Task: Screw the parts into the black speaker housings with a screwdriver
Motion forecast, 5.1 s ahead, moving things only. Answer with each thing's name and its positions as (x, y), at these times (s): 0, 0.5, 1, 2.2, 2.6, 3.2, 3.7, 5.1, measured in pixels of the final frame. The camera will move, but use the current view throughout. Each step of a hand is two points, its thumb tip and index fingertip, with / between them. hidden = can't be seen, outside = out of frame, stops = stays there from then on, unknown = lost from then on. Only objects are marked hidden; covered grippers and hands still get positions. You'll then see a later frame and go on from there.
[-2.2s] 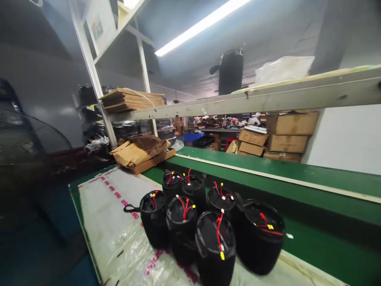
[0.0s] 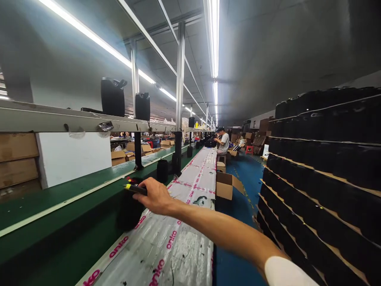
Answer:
yellow and black utility knife: (136, 188) (121, 229) outside outside outside outside outside outside
black speaker housing: (129, 209) outside hidden hidden hidden hidden hidden hidden

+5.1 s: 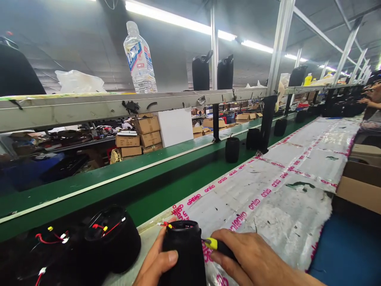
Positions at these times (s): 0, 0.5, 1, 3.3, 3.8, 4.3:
yellow and black utility knife: (220, 247) (208, 232) (216, 251) (206, 246) (206, 256) (215, 246)
black speaker housing: (183, 253) (181, 248) (177, 251) (177, 246) stops
left hand: (173, 246)/(175, 221) (184, 251)/(170, 214) (193, 254)/(181, 220) (192, 254)/(182, 222) unknown
right hand: (221, 253)/(212, 247) (198, 234)/(201, 244) (214, 256)/(210, 249) (209, 250)/(208, 248) (206, 255)/(210, 248) (205, 256)/(208, 244)

